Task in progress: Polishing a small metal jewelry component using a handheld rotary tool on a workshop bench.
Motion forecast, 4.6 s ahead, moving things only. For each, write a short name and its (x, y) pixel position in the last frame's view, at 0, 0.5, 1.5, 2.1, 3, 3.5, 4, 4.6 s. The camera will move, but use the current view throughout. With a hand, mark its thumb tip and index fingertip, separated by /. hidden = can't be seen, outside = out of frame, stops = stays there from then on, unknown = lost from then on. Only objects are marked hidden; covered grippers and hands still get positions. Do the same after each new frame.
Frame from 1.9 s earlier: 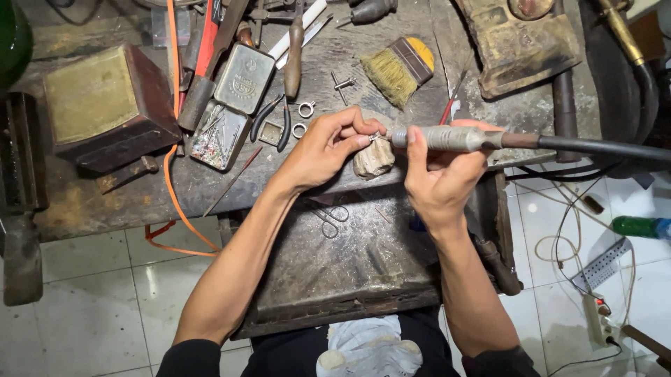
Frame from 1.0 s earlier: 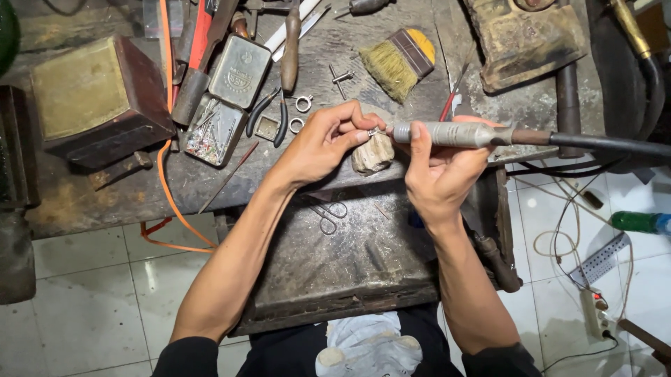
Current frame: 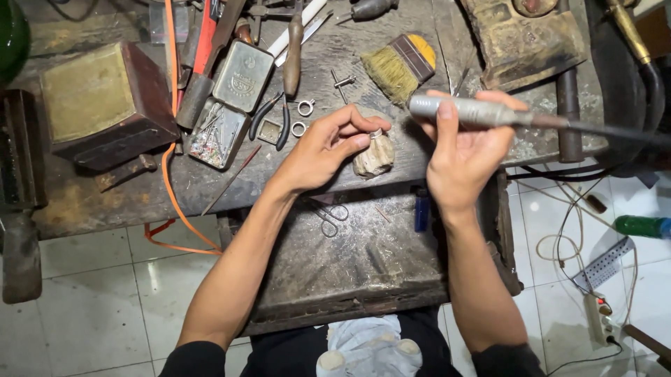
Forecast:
grey rotary tool handpiece with black flexible shaft: (474, 112) (389, 10) (470, 140) (464, 142) (458, 142) (465, 145) (460, 147) (454, 146)
right hand: (446, 96)/(479, 93) (362, 4)/outside (457, 129)/(486, 123) (435, 125)/(473, 121) (413, 132)/(432, 129) (420, 131)/(437, 127) (417, 135)/(435, 133) (408, 133)/(427, 133)

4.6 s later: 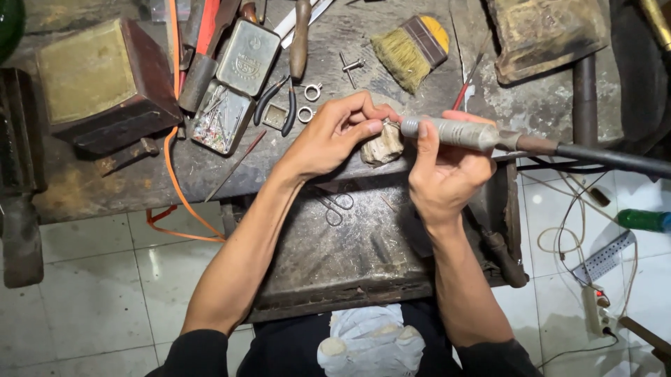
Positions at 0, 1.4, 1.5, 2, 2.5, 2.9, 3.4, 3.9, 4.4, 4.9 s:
grey rotary tool handpiece with black flexible shaft: (469, 135) (475, 133) (474, 133) (471, 133) (482, 133) (487, 123) outside outside (502, 85) (482, 125)
right hand: (421, 120)/(441, 121) (432, 118)/(447, 119) (431, 118)/(445, 120) (420, 120)/(439, 120) (438, 116)/(453, 119) (451, 104)/(463, 100) outside outside (475, 78)/(483, 74) (454, 113)/(465, 109)

